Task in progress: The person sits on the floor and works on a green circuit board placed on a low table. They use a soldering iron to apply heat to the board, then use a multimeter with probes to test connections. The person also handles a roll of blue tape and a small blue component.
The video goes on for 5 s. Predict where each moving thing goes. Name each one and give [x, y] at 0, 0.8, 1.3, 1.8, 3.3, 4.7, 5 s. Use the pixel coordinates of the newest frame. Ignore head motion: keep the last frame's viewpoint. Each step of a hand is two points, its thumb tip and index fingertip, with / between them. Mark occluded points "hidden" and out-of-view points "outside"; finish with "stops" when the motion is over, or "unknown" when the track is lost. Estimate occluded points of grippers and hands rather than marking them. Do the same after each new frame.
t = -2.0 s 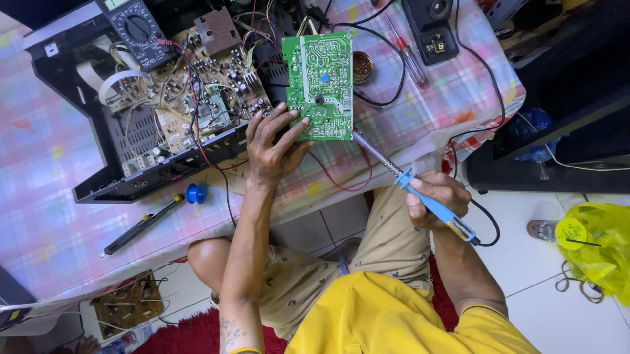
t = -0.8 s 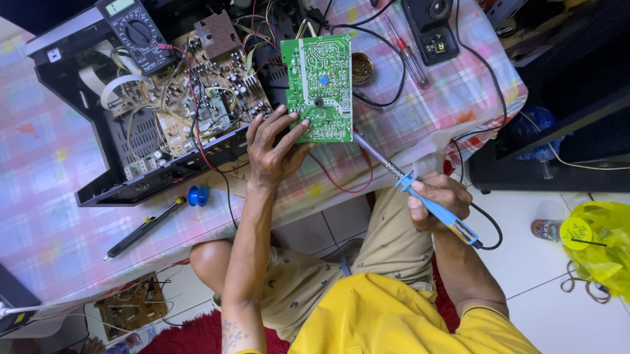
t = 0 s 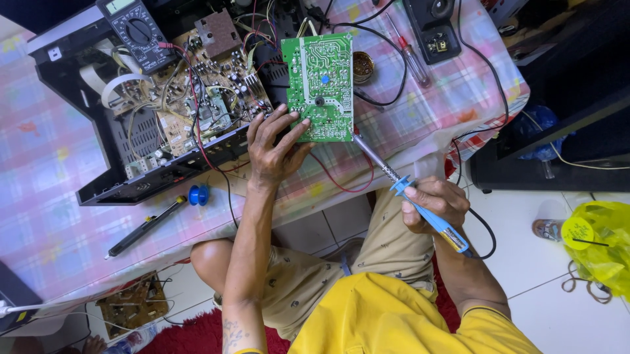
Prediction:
blue soldering iron: [412, 196] [413, 194] [416, 189] [423, 178] [429, 175] [401, 197] [379, 183]
left hand: [315, 142]/[309, 122] [314, 142]/[308, 122] [315, 142]/[309, 122] [315, 143]/[309, 123] [314, 142]/[308, 122] [316, 142]/[271, 110] [317, 141]/[277, 107]
right hand: [403, 204]/[405, 193] [406, 201]/[408, 189] [408, 191]/[410, 189] [420, 181]/[421, 168] [430, 180]/[428, 166] [395, 200]/[402, 192] [370, 187]/[377, 178]

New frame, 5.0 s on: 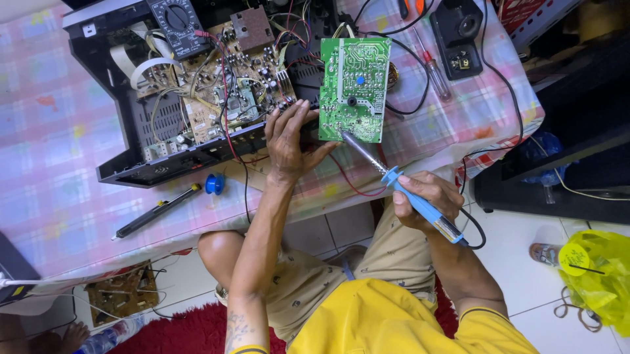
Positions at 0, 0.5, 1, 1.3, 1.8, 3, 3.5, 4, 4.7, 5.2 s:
blue soldering iron: [402, 187] [426, 182] [510, 78] [502, 70] [492, 82] [519, 85] [513, 77] [495, 82] [492, 81] [514, 72]
left hand: [339, 142]/[306, 105] [338, 140]/[308, 104] [341, 140]/[320, 106] stops
right hand: [393, 190]/[399, 182] [419, 189]/[432, 178] [509, 80]/[513, 71] [499, 76]/[503, 64] [487, 95]/[479, 85] [532, 84]/[530, 81] [519, 75]/[517, 74] [488, 93]/[493, 82] [485, 93]/[486, 84] [513, 74]/[517, 76]

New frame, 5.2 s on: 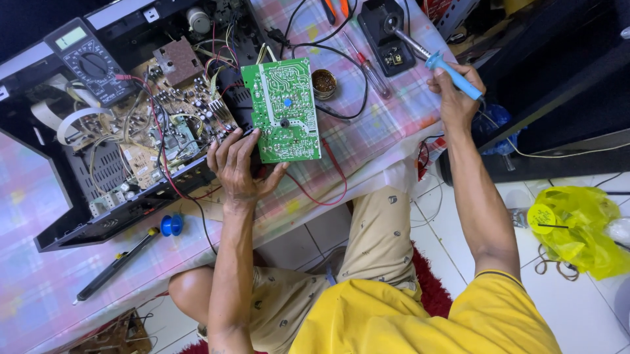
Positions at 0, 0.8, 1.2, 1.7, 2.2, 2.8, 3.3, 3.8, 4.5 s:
blue soldering iron: [439, 64] [421, 75] [412, 85] [435, 64] [431, 66] [411, 83] [439, 61] [451, 66] [417, 77]
right hand: [438, 67]/[443, 68] [421, 87]/[420, 83] [417, 101]/[406, 97] [438, 68]/[445, 68] [429, 78]/[436, 69] [420, 95]/[405, 102] [442, 61]/[449, 63] [464, 58]/[461, 65] [415, 113]/[415, 93]

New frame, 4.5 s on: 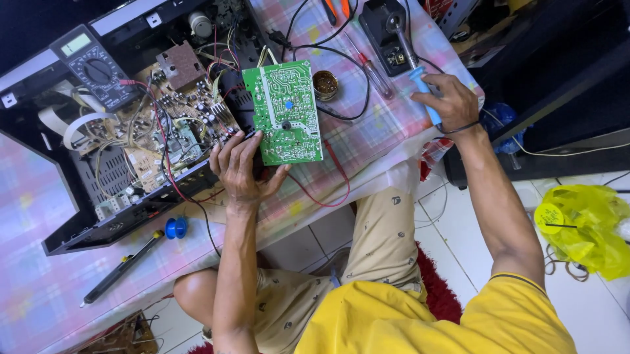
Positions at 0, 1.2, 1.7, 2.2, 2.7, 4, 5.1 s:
blue soldering iron: [418, 78] [426, 70] [447, 60] [458, 34] [463, 38] [460, 34] [466, 38]
right hand: [417, 114]/[416, 94] [423, 81]/[424, 77] [455, 60]/[460, 58] [466, 32]/[470, 32] [462, 41]/[471, 36] [459, 41]/[466, 29] [477, 35]/[481, 35]

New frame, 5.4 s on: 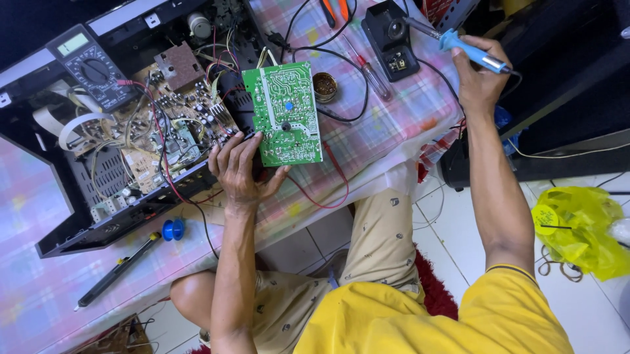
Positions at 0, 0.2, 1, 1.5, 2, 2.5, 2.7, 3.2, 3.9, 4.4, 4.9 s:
blue soldering iron: [455, 42] [457, 52] [468, 74] [461, 65] [428, 50] [428, 44] [428, 45] [424, 56] stops
left hand: [287, 164]/[259, 137] [289, 165]/[259, 136] [287, 166]/[259, 136] [288, 167]/[259, 137] [287, 166]/[257, 138] [288, 167]/[251, 139] [286, 170]/[249, 137] [286, 169]/[242, 137] [288, 170]/[238, 135] [290, 170]/[241, 135] [287, 176]/[229, 140]
right hand: [456, 46]/[465, 39] [455, 62]/[462, 53] [481, 87]/[492, 76] [459, 72]/[468, 64] [427, 51]/[431, 46] [425, 45]/[432, 31] [430, 45]/[436, 34] [413, 64]/[413, 66] [324, 151]/[322, 143] [336, 155]/[334, 137] [341, 165]/[336, 156]

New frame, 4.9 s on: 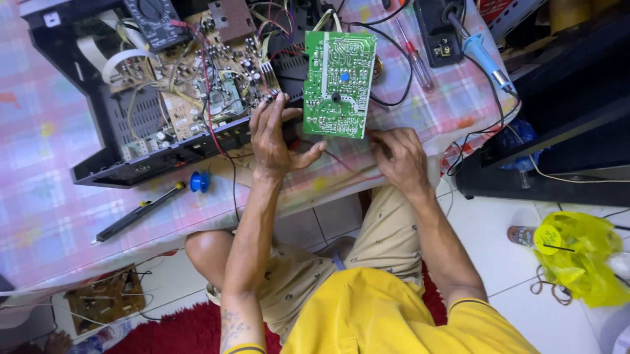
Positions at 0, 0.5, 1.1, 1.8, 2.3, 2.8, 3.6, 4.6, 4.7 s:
red multimeter probe: [378, 123] [378, 123] [378, 123] [378, 123] [378, 123] [389, 179] [264, 219] [316, 198] [309, 204]
black multimeter probe: hidden hidden hidden [420, 191] [390, 130] [394, 222] [312, 233] [335, 219] [334, 223]
left hand: [328, 143]/[280, 96] [343, 201]/[337, 184] [272, 233]/[262, 236] [335, 238]/[341, 220] [321, 235]/[329, 207] [320, 265]/[313, 238] [288, 222]/[295, 221] [300, 245]/[297, 229] [296, 257]/[297, 233]
right hand: [374, 146]/[372, 136] [359, 156]/[361, 150] [285, 252]/[277, 232] [412, 192]/[407, 185] [381, 140]/[394, 134] [385, 197]/[390, 198] [298, 232]/[301, 226] [327, 212]/[323, 204] [324, 216]/[323, 206]

